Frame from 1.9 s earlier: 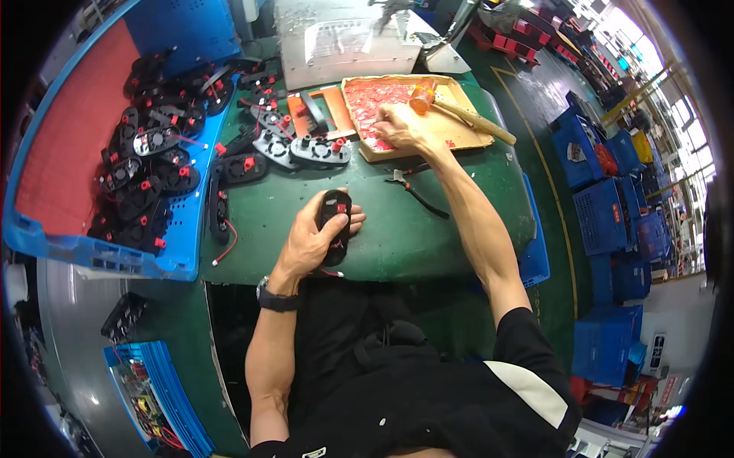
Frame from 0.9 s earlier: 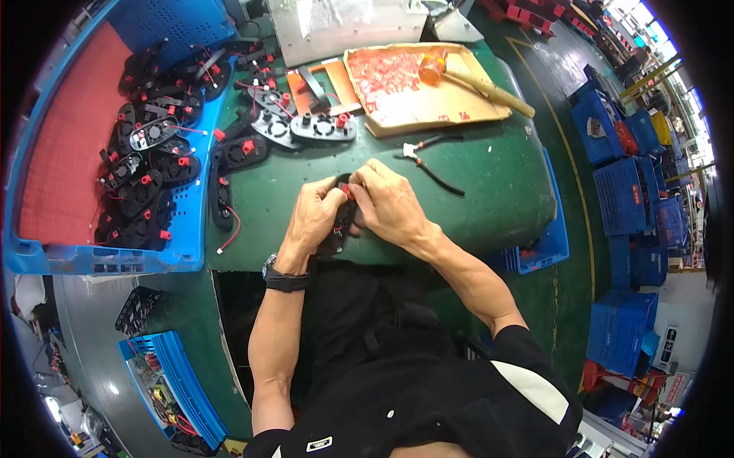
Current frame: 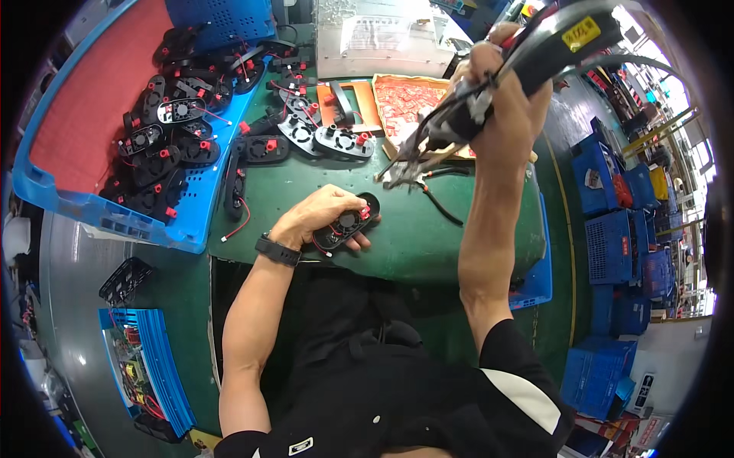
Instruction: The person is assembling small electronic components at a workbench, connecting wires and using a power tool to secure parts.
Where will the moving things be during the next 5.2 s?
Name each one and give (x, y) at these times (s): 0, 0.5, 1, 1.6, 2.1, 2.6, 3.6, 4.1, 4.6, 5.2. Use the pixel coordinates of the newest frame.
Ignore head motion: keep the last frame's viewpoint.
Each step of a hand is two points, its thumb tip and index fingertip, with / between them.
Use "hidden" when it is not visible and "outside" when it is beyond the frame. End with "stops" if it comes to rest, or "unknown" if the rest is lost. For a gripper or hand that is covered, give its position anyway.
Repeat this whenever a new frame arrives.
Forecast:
black-handled cutting pliers: (434, 191) (434, 191) (434, 191) (434, 191) (434, 191) (434, 191) (434, 191) (431, 179) (410, 227) (402, 222)
black and red electric screwdriver: (505, 82) (465, 106) (463, 114) (440, 110) (440, 113) (490, 104) (504, 83) hidden hidden hidden
left hand: (364, 203)/(372, 218) (356, 206)/(374, 216) (354, 204)/(372, 216) (355, 197)/(373, 201) (354, 195)/(373, 200) (360, 205)/(370, 216) (372, 204)/(374, 224) (375, 212)/(375, 232) (360, 220)/(372, 234) (360, 219)/(372, 234)
right hand: (486, 50)/(490, 32) (406, 110)/(426, 87) (400, 114)/(418, 97) (387, 116)/(402, 118) (385, 128)/(398, 90) (440, 97)/(456, 80) (482, 76)/(491, 67) (431, 193)/(445, 169) (412, 229)/(414, 209) (406, 226)/(403, 204)

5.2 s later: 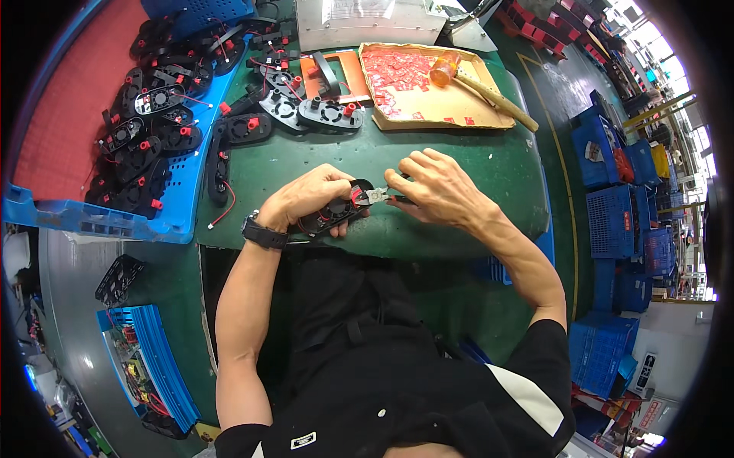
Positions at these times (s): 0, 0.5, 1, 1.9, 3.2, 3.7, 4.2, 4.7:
black oval fan housing with red wire: (337, 208) (337, 209) (338, 209) (338, 209) (338, 201) (335, 200) (338, 202) (371, 229)
black-handled cutting pliers: (392, 196) (393, 195) (393, 194) (414, 168) hidden hidden (423, 161) (423, 161)
black and red electric screwdriver: hidden hidden hidden outside (438, 65) (430, 65) (492, 45) hidden
small red plastic clip: (357, 196) (358, 196) (358, 197) (359, 201) (359, 188) (356, 185) (358, 190) (384, 215)
left hand: (348, 194)/(363, 209) (350, 194)/(363, 210) (349, 197)/(363, 211) (354, 196)/(364, 208) (346, 183)/(364, 197) (346, 182)/(362, 201) (346, 188)/(364, 198) (371, 216)/(382, 206)
right hand: (398, 200)/(394, 176) (396, 201)/(392, 175) (398, 198)/(389, 175) (410, 179)/(413, 147) (376, 65)/(390, 33) (364, 73)/(371, 48) (453, 19)/(467, 0) (391, 212)/(390, 203)

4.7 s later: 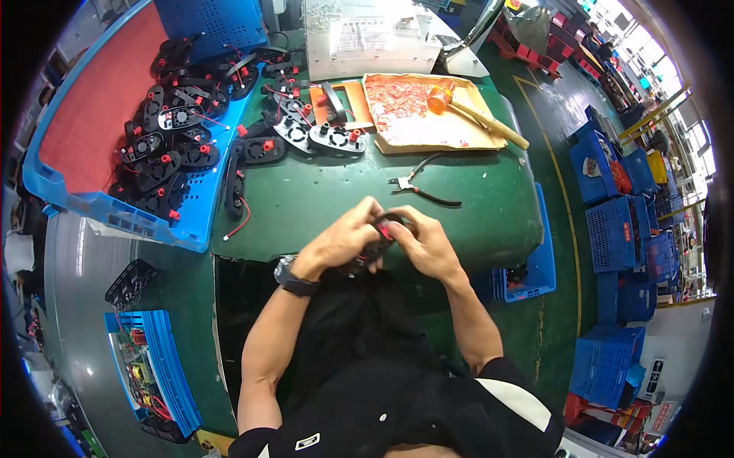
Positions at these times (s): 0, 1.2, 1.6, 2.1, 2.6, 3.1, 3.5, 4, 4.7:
black oval fan housing with red wire: (338, 140) (316, 192) (352, 215) (355, 219) (358, 210) (362, 217) (364, 220) (364, 220) (360, 231)
small red plastic clip: hidden hidden (415, 180) (393, 209) (383, 210) (368, 202) (364, 201) (369, 202) (377, 218)
left hand: (373, 231)/(383, 222) (322, 185)/(318, 171) (363, 211)/(364, 194) (373, 211)/(373, 203) (382, 210)/(371, 196) (372, 213)/(379, 201) (361, 206)/(376, 203) (365, 204)/(376, 208) (372, 216)/(381, 225)
right hand: (391, 227)/(390, 219) (456, 145)/(467, 140) (419, 176)/(413, 178) (399, 207)/(397, 203) (392, 214)/(389, 208) (379, 201)/(377, 195) (375, 201)/(373, 198) (382, 203)/(382, 196) (417, 205)/(433, 186)

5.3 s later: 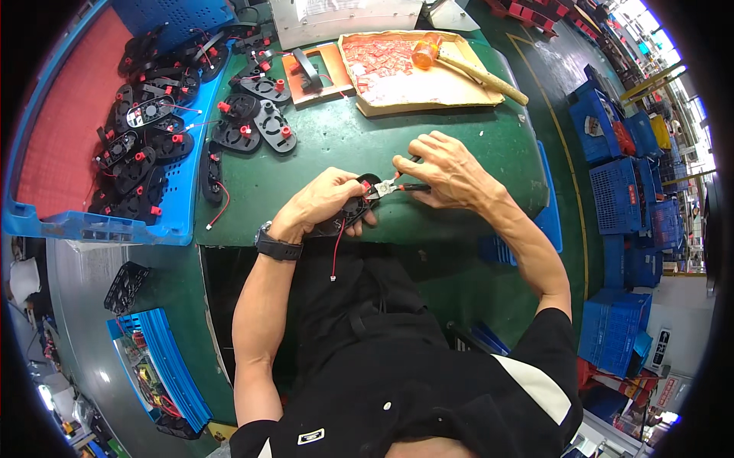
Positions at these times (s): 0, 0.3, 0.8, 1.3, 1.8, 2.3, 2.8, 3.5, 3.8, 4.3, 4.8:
black oval fan housing with red wire: (349, 204) (351, 206) (350, 204) (349, 204) (344, 196) (350, 202) (345, 203) (346, 206) (350, 201) (361, 204) (392, 212)
black-handled cutting pliers: (401, 183) (404, 185) (413, 181) (428, 155) stops
black and red electric screwdriver: hidden hidden hidden outside outside (469, 38) (445, 47) (398, 68) (462, 42) hidden hidden
small red plastic clip: (366, 188) (368, 191) (368, 192) (364, 191) (359, 183) (366, 185) (362, 185) (363, 189) (366, 186) (371, 193) (394, 208)
left hand: (365, 185)/(372, 200) (367, 189)/(373, 205) (368, 188)/(375, 201) (357, 187)/(367, 197) (357, 185)/(369, 188) (358, 183)/(367, 191) (355, 185)/(365, 192) (358, 196)/(366, 187) (357, 197)/(366, 194) (378, 203)/(378, 198) (400, 210)/(392, 199)
right hand: (415, 190)/(399, 164) (418, 192)/(404, 167) (416, 187)/(415, 158) (358, 17)/outside outside (394, 37)/(410, 5) (363, 54)/(386, 33) (335, 95)/(342, 66) (390, 42)/(404, 11) (391, 173)/(390, 164) (403, 193)/(405, 209)

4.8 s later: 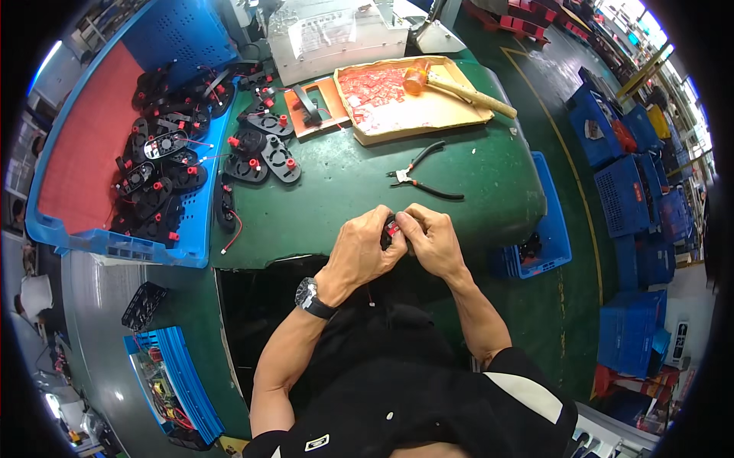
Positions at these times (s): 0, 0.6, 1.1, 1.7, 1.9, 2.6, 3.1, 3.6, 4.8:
black oval fan housing with red wire: (390, 232) (437, 247) hidden hidden hidden hidden hidden hidden hidden
black oval fan housing with red wire: (280, 159) (280, 159) (284, 160) (310, 185) (306, 199) (336, 208) (334, 213) (350, 217) (327, 225)
black and red electric screwdriver: hidden hidden hidden outside hidden hidden hidden outside (355, 83)
small red plastic clip: (392, 229) (449, 241) hidden hidden hidden hidden hidden hidden hidden
small red plastic clip: hidden hidden hidden hidden hidden (359, 189) (335, 197) (363, 201) (341, 207)
left hand: (397, 230)/(389, 220) (432, 246)/(422, 224) (266, 161)/(284, 139) (295, 175)/(299, 173) (292, 174)/(301, 179) (345, 203)/(351, 192) (336, 201)/(343, 197) (357, 203)/(367, 205) (337, 204)/(350, 208)
right hand: (399, 214)/(403, 229) (465, 227)/(455, 239) (561, 182)/(558, 179) (358, 119)/(363, 118) (372, 106)/(377, 114) (363, 184)/(358, 183) (342, 196)/(342, 192) outside (303, 109)/(322, 90)

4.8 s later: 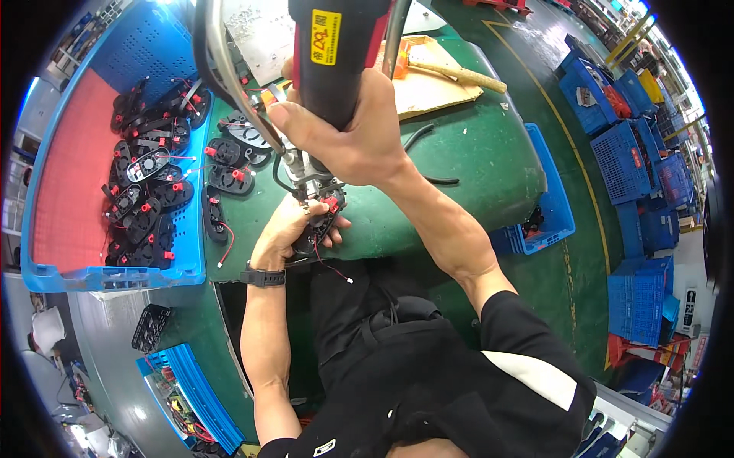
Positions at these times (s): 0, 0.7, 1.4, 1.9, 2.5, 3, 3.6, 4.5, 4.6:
black oval fan housing with red wire: (320, 224) (320, 221) (505, 161) hidden hidden hidden hidden hidden hidden
black oval fan housing with red wire: (214, 219) (214, 219) (248, 208) (275, 200) (302, 215) (312, 218) stops
black and red electric screwdriver: (330, 74) (363, 46) (290, 5) outside hidden hidden hidden hidden hidden
small red plastic clip: (331, 205) (331, 204) (513, 164) hidden hidden hidden hidden hidden hidden
small red plastic clip: hidden hidden hidden hidden (355, 111) (317, 186) (327, 184) (338, 180) (320, 187)
left hand: (326, 202)/(341, 204) (329, 207)/(340, 207) (261, 195)/(235, 177) (276, 198)/(272, 187) (312, 191)/(318, 182) (323, 193)/(332, 182) (322, 195)/(335, 187) (315, 194)/(323, 189) (316, 197)/(325, 188)
right hand: (268, 116)/(287, 91) (304, 52)/(320, 21) (523, 158)/(509, 160) (391, 103)/(391, 98) (354, 116)/(352, 115) (325, 183)/(322, 178) (337, 181)/(336, 180) (342, 180)/(341, 180) (331, 181)/(329, 179)

